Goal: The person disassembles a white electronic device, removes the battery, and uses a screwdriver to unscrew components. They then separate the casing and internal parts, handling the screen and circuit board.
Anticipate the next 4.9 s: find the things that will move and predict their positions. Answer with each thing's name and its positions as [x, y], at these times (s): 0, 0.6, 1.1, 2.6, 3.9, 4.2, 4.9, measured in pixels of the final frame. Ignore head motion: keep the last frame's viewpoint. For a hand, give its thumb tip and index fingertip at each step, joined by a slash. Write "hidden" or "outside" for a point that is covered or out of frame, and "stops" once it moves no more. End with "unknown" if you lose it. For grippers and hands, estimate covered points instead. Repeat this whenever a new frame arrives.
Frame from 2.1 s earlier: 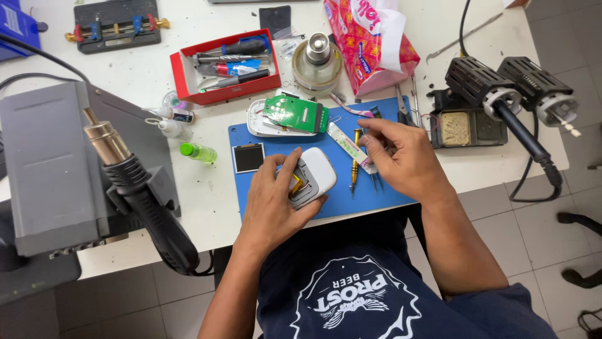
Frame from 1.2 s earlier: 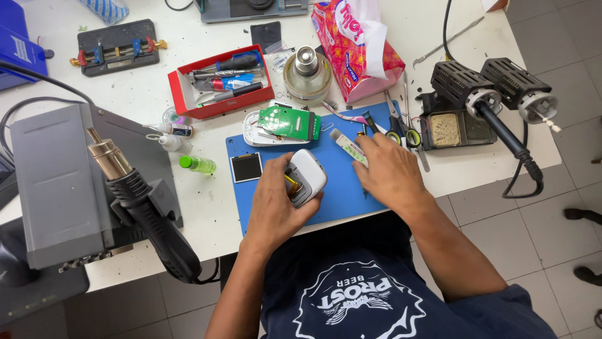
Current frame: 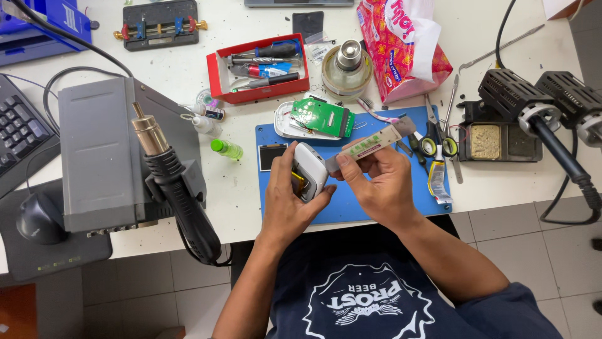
white device cover frame: [309, 171] [317, 174] [323, 172] [336, 175] [341, 179] [340, 180] [327, 177]
gray device body: [303, 179] [312, 184] [317, 181] [326, 185] [330, 187] [330, 188] [325, 181]
yellow-edged battery: [298, 180] [305, 185] [311, 183] [322, 187] hidden hidden [317, 182]
flat metal pry tool with label: [371, 144] [371, 144] [377, 142] [380, 143] [369, 127] [372, 130] [388, 144]
left hand: [336, 191]/[296, 143] [337, 190]/[297, 148] [341, 187]/[304, 144] [347, 194]/[325, 146] [344, 201]/[336, 154] [342, 202]/[338, 155] [353, 199]/[295, 148]
right hand: [338, 157]/[340, 153] [343, 158]/[344, 160] [352, 152]/[351, 157] [362, 158]/[363, 162] [353, 144]/[354, 151] [354, 144]/[355, 149] [359, 163]/[361, 158]

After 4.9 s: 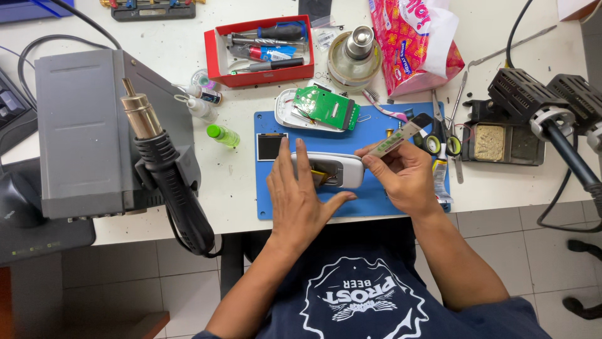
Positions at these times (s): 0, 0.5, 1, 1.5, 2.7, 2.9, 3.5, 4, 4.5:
white device cover frame: [329, 169] [329, 172] [325, 173] [332, 174] [332, 178] [332, 178] [335, 175] [328, 174] [304, 167]
gray device body: [326, 174] [324, 175] [321, 176] [327, 177] [329, 180] [329, 180] [332, 176] [337, 166] [326, 176]
flat metal pry tool with label: [395, 139] [390, 162] [391, 163] [398, 166] [373, 146] [372, 151] [380, 158] [380, 148] [382, 146]
left hand: [354, 193]/[298, 138] [355, 192]/[300, 136] [345, 195]/[301, 138] [349, 199]/[312, 140] [343, 201]/[328, 142] [343, 204]/[326, 142] [347, 202]/[326, 132] [348, 207]/[314, 124] [331, 207]/[275, 128]
right hand: [363, 157]/[365, 152] [360, 174]/[364, 170] [365, 177]/[362, 174] [372, 171]/[371, 168] [358, 167]/[354, 167] [356, 167]/[351, 168] [357, 169]/[352, 173] [363, 159]/[358, 155] [364, 152]/[357, 149]

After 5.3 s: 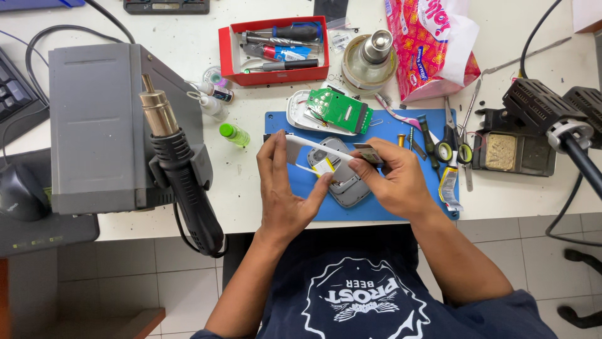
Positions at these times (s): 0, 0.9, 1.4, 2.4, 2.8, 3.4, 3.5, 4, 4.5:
white device cover frame: [318, 155] [323, 146] [292, 160] [268, 199] [287, 187] [285, 170] [285, 170] [287, 164] [287, 164]
gray device body: [340, 173] [340, 173] [340, 173] [340, 173] [340, 173] [340, 173] [340, 173] [344, 170] [354, 178]
yellow-edged battery: [324, 169] [324, 169] [324, 169] [324, 169] [324, 169] [324, 169] [324, 169] [328, 170] [335, 185]
flat metal pry tool with label: [368, 153] [367, 165] [336, 170] [284, 153] [288, 161] [328, 143] [343, 148] [349, 158] [362, 138]
small black LCD screen: [268, 139] [268, 139] [268, 139] [277, 141] stops
left hand: [329, 176]/[281, 130] [284, 172]/[270, 147] [279, 180]/[275, 164] [249, 210]/[247, 189] [267, 181]/[264, 166] [301, 188]/[273, 165] [307, 193]/[281, 170] [325, 189]/[317, 155] [336, 196]/[334, 155]
right hand: [352, 158]/[349, 163] [349, 161]/[352, 161] [322, 162]/[318, 164] [292, 161]/[301, 138] [292, 170]/[296, 139] [329, 159]/[333, 139] [343, 170]/[352, 153] [345, 204]/[348, 141] [366, 181]/[367, 138]

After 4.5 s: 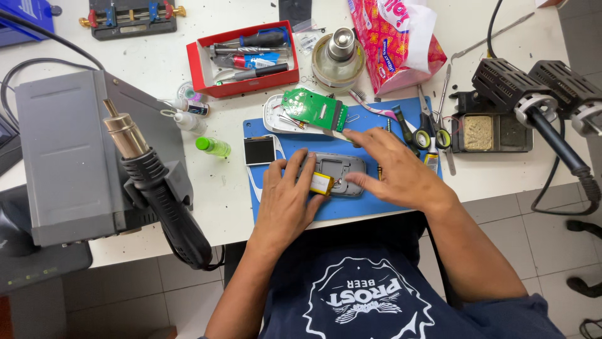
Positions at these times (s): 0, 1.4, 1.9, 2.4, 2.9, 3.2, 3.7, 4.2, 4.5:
gray device body: [335, 175] [344, 174] [342, 170] [340, 169] [342, 170] [345, 169] [360, 168] [365, 165] [357, 165]
yellow-edged battery: [321, 184] [327, 187] [327, 186] [327, 185] [327, 185] [328, 186] [330, 185] stops
gold precision screwdriver: hidden [383, 140] [385, 138] [377, 149] [383, 152] [381, 154] [384, 150] [384, 148] [386, 154]
left hand: [322, 195]/[314, 155] [332, 197]/[315, 158] [333, 195]/[309, 159] [333, 193]/[309, 158] [332, 194]/[309, 158] [336, 198]/[310, 157] [362, 173]/[362, 151] [375, 172]/[370, 150] [354, 183]/[347, 154]
right hand: [347, 177]/[342, 134] [383, 151]/[386, 104] [382, 142]/[391, 112] [363, 155]/[371, 137] [373, 157]/[379, 142] [370, 158]/[374, 144] [378, 153]/[377, 136] [378, 152]/[374, 136] [386, 152]/[379, 140]

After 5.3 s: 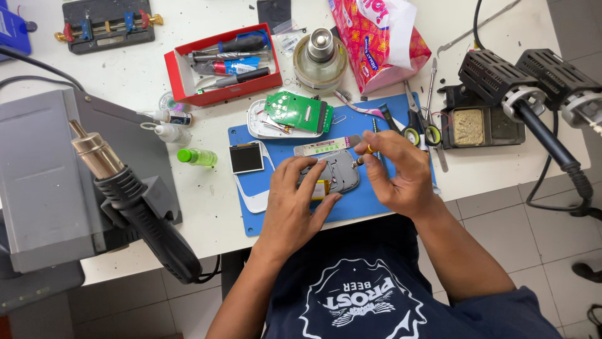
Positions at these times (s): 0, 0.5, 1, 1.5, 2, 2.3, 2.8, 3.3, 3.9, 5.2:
gold precision screwdriver: [367, 153] [366, 154] [365, 153] [369, 151] [373, 147] [367, 150] [364, 151] [363, 152] [380, 157] [364, 177]
left hand: [336, 192]/[326, 161] [335, 191]/[322, 160] [329, 193]/[319, 162] [330, 192]/[319, 162] [330, 192]/[319, 162] [339, 184]/[333, 168] [338, 177]/[332, 178] [325, 212]/[312, 166] [323, 194]/[314, 155] [325, 195]/[315, 155]
right hand: [365, 155]/[361, 135] [366, 155]/[358, 134] [357, 161]/[359, 135] [360, 157]/[364, 132] [367, 152]/[375, 125] [373, 149]/[388, 117] [364, 150]/[379, 117] [362, 148]/[375, 118] [375, 158]/[382, 133] [354, 183]/[351, 173]

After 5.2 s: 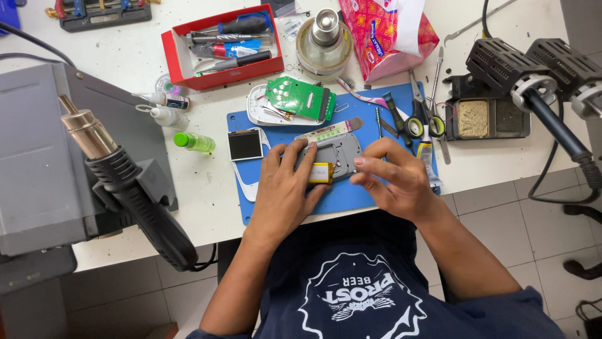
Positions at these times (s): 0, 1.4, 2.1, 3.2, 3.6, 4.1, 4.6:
gold precision screwdriver: [366, 167] [362, 167] [366, 164] [366, 162] [372, 163] [370, 158] [385, 147]
left hand: [325, 186]/[315, 145] [358, 181]/[359, 155] [324, 158]/[330, 147] [294, 172]/[308, 148] [303, 170]/[311, 148] [305, 170]/[312, 148] [349, 178]/[341, 163]
right hand: [355, 173]/[353, 162] [364, 175]/[361, 156] [369, 163]/[359, 151] [367, 164]/[360, 152] [367, 166]/[361, 148] [363, 164]/[361, 143] [389, 147]/[405, 114]

